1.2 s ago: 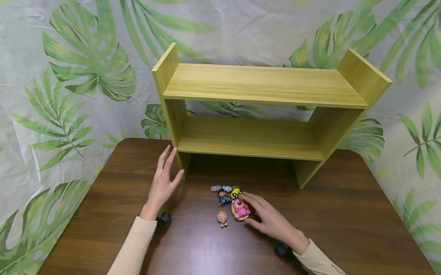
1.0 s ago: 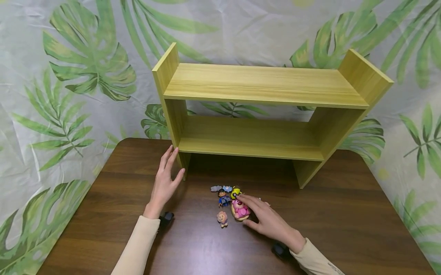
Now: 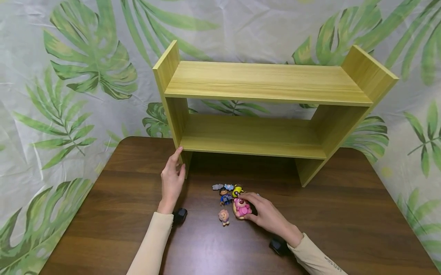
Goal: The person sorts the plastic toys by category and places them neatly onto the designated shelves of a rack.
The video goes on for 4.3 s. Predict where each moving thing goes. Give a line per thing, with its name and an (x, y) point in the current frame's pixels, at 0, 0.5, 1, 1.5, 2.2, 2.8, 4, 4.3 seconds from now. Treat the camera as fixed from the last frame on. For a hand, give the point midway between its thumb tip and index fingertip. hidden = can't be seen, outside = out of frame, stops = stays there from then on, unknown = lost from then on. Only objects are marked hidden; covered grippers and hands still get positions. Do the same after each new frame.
pink bear figurine: (242, 208) (242, 209) (241, 205) (239, 192) (235, 172) (227, 161) (212, 144) (207, 141)
right hand: (243, 205) (244, 206) (243, 203) (242, 191) (237, 172) (230, 160) (214, 143) (210, 139)

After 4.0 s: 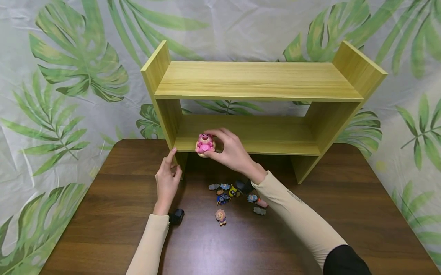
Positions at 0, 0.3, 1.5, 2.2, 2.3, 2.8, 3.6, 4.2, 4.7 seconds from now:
pink bear figurine: (205, 144) (201, 141) (195, 135) stops
right hand: (208, 143) (203, 139) (198, 131) (201, 130) (202, 131) (212, 133) (225, 148) (228, 171) (224, 196)

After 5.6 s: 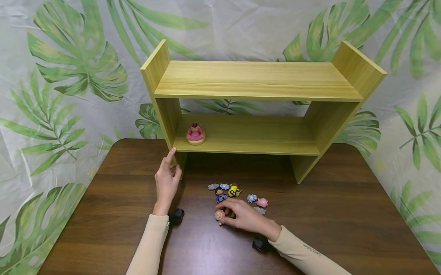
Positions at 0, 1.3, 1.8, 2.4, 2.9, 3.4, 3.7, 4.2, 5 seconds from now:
small beige sheep figurine: (220, 216) (223, 210) (225, 202) (226, 185) (226, 175) (226, 164) (226, 158) (224, 151) (221, 138)
right hand: (221, 213) (223, 210) (224, 201) (227, 184) (226, 174) (228, 163) (228, 158) (225, 149) (222, 137)

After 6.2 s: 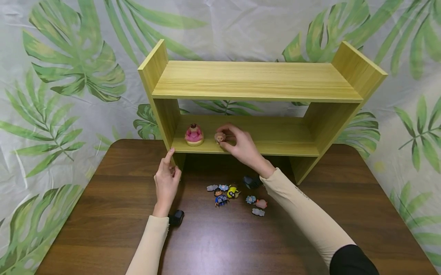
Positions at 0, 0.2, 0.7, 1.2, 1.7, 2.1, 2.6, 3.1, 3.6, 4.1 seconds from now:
right hand: (222, 137) (224, 137) (234, 139) (241, 148) (243, 160) (238, 173) (234, 186) (233, 189) (237, 190) (234, 192)

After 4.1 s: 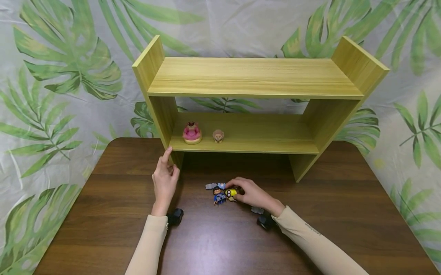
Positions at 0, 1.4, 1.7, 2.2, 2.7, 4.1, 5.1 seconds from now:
yellow minion figurine: (232, 194) (239, 183) (240, 181) (240, 178) (241, 173) (241, 150) (243, 136)
right hand: (232, 191) (238, 180) (239, 178) (240, 175) (241, 170) (243, 147) (245, 133)

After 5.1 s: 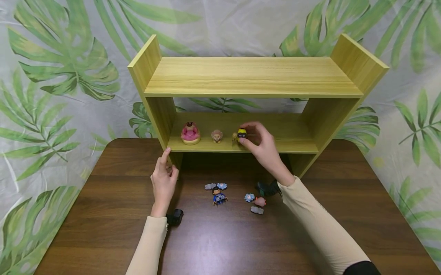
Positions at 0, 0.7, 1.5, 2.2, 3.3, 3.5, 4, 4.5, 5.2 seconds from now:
right hand: (243, 133) (242, 132) (243, 133) (259, 144) (253, 176) (252, 182) (255, 193) (256, 197) (260, 202)

